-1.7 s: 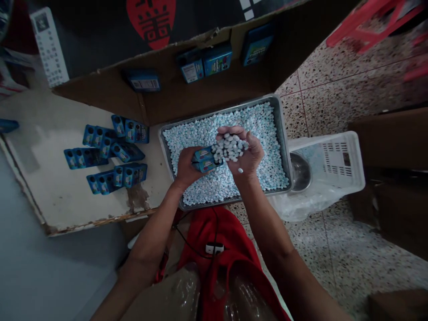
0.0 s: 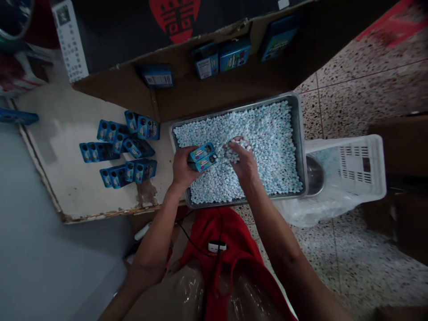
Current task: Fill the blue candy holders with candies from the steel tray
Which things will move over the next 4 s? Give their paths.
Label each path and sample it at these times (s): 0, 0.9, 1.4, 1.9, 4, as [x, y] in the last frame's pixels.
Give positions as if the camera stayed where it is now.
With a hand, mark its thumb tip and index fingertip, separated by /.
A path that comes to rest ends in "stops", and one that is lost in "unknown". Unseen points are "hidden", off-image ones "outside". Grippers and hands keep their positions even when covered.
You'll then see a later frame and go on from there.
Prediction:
pair of blue candy holders: [203, 157] [209, 158] [198, 161] [203, 161] [153, 149]
blue candy holder: [157, 76] [157, 76] [157, 76] [157, 76] [166, 87]
blue candy holder: [206, 62] [206, 62] [206, 62] [206, 62] [212, 101]
left hand: [206, 168]/[197, 150] [215, 174]/[205, 150] [206, 177]/[198, 152] [207, 171]/[198, 152] [173, 98]/[159, 85]
right hand: [232, 143]/[235, 141] [245, 151]/[242, 147] [213, 142]/[216, 134] [249, 146]/[248, 146] [212, 112]/[219, 100]

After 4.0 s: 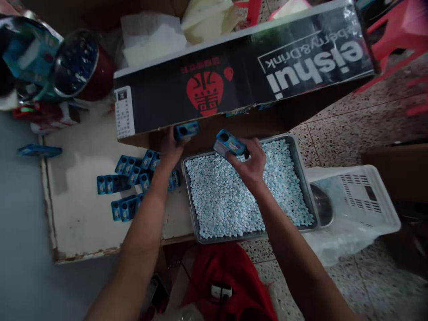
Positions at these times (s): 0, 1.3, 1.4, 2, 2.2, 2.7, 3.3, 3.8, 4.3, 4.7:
blue candy holder: [187, 130] [230, 224] [230, 227] [195, 194] [200, 197] [229, 193] [224, 191] [228, 192] [227, 190] [223, 182]
blue candy holder: [229, 144] [236, 234] [235, 237] [198, 204] [202, 207] [227, 203] [225, 200] [229, 201] [229, 199] [225, 191]
left hand: [192, 138]/[181, 128] [229, 235]/[239, 221] [230, 236]/[239, 224] [207, 211]/[192, 193] [210, 216]/[200, 191] [231, 217]/[226, 180] [225, 207]/[218, 186] [232, 206]/[224, 185] [234, 203]/[227, 182] [231, 198]/[219, 179]
right hand: [228, 151]/[233, 142] [234, 216]/[232, 216] [232, 218]/[231, 220] [214, 172]/[212, 168] [218, 184]/[218, 183] [251, 186]/[246, 177] [271, 179]/[257, 180] [277, 181]/[252, 180] [277, 180]/[255, 184] [266, 191]/[246, 194]

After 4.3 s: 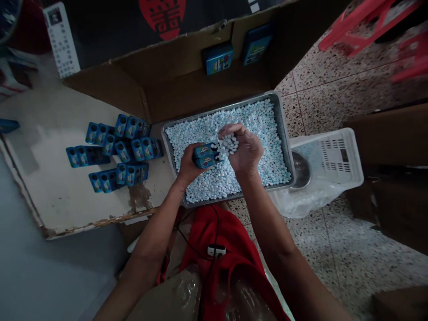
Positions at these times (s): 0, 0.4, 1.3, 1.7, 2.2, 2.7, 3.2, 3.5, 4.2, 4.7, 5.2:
blue candy holder: [205, 152] [200, 145] [210, 144] [202, 149] [200, 149] [185, 141] [185, 147] [191, 146] [192, 140] [180, 139] [191, 146]
blue candy holder: [207, 161] [202, 154] [210, 156] [204, 158] [203, 158] [190, 152] [188, 157] [194, 156] [195, 153] [183, 150] [193, 156]
left hand: [213, 166]/[205, 147] [210, 162]/[197, 144] [216, 170]/[209, 136] [207, 164]/[199, 145] [211, 164]/[202, 145] [201, 162]/[188, 141] [198, 166]/[184, 147] [201, 163]/[190, 144] [205, 165]/[196, 141] [194, 162]/[182, 141] [201, 164]/[191, 145]
right hand: [247, 127]/[227, 137] [236, 139]/[217, 146] [226, 132]/[220, 133] [245, 129]/[233, 137] [235, 132]/[218, 142] [208, 177]/[213, 161] [220, 137]/[226, 136] [229, 135]/[216, 140] [235, 146]/[246, 136] [210, 150]/[215, 149] [221, 134]/[210, 149]

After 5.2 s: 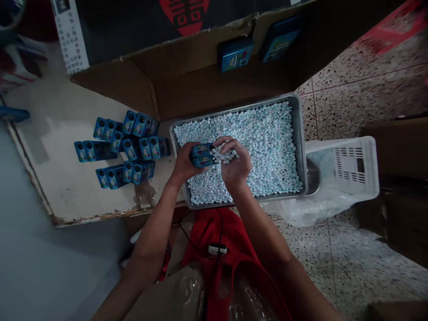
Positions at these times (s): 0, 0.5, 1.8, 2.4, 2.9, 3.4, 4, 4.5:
blue candy holder: [202, 151] [199, 149] hidden hidden hidden [148, 184] stops
blue candy holder: [203, 160] [200, 160] hidden hidden hidden [159, 187] stops
blue candy holder: [236, 55] [236, 55] [236, 55] [235, 69] [233, 79] [228, 122] [224, 153] [203, 155]
blue candy holder: [282, 41] [282, 41] [282, 41] [270, 57] [278, 113] [258, 147] [241, 166] [212, 164]
right hand: [238, 143]/[223, 157] [240, 156]/[234, 154] [264, 77]/[270, 56] [273, 68]/[274, 55] [276, 127]/[277, 122] [261, 160]/[255, 150] [241, 178]/[242, 162] [225, 171]/[226, 164]

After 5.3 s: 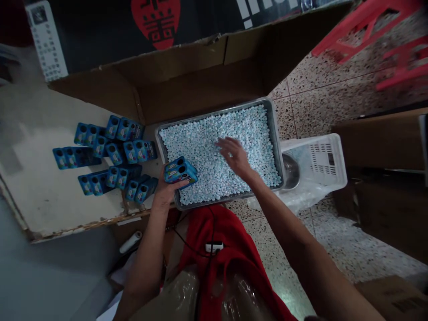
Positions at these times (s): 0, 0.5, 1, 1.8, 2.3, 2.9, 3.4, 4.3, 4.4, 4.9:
blue candy holder: [177, 167] [207, 163] [208, 157] [200, 154] [196, 152] [187, 155] [196, 155] [176, 155] [177, 153] [192, 160]
blue candy holder: [182, 176] [207, 173] [211, 169] [203, 163] [198, 162] [189, 164] [197, 163] [178, 163] [180, 161] [194, 170]
left hand: [189, 182]/[177, 166] [210, 183]/[204, 153] [215, 181]/[206, 152] [206, 168]/[200, 149] [201, 166]/[190, 145] [191, 168]/[184, 151] [197, 167]/[195, 149] [185, 167]/[174, 150] [184, 166]/[173, 149] [196, 172]/[192, 156]
right hand: [221, 151]/[216, 145] [221, 146]/[216, 141] [233, 138]/[226, 140] [233, 142]/[215, 144] [217, 173]/[217, 161] [215, 149]/[217, 142] [217, 151]/[200, 144] [193, 153]/[199, 142] [197, 155]/[202, 151] [217, 156]/[199, 158]

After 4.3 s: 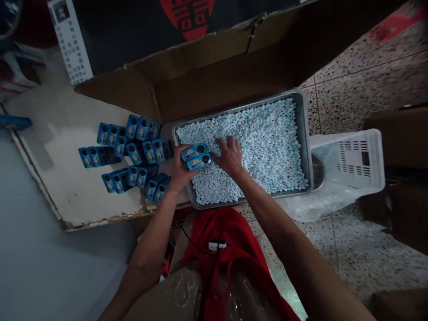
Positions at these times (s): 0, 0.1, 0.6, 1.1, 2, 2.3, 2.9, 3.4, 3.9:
blue candy holder: [194, 152] [195, 151] [211, 160] [209, 150] [213, 158] [206, 157] [206, 157] [208, 164] [214, 157]
blue candy holder: [198, 162] [199, 160] [214, 169] [212, 161] [215, 168] [209, 167] [210, 168] [211, 174] [216, 167]
left hand: [204, 167]/[192, 149] [203, 165]/[191, 148] [215, 171]/[212, 155] [221, 171]/[209, 146] [213, 171]/[214, 155] [218, 170]/[210, 152] [218, 181]/[205, 154] [217, 184]/[207, 159] [214, 171]/[213, 154]
right hand: [210, 151]/[217, 139] [215, 152]/[220, 148] [246, 158]/[224, 160] [226, 182]/[230, 167] [239, 150]/[230, 153] [250, 164]/[233, 160] [228, 163]/[237, 145] [234, 149]/[235, 151] [254, 157]/[248, 158]

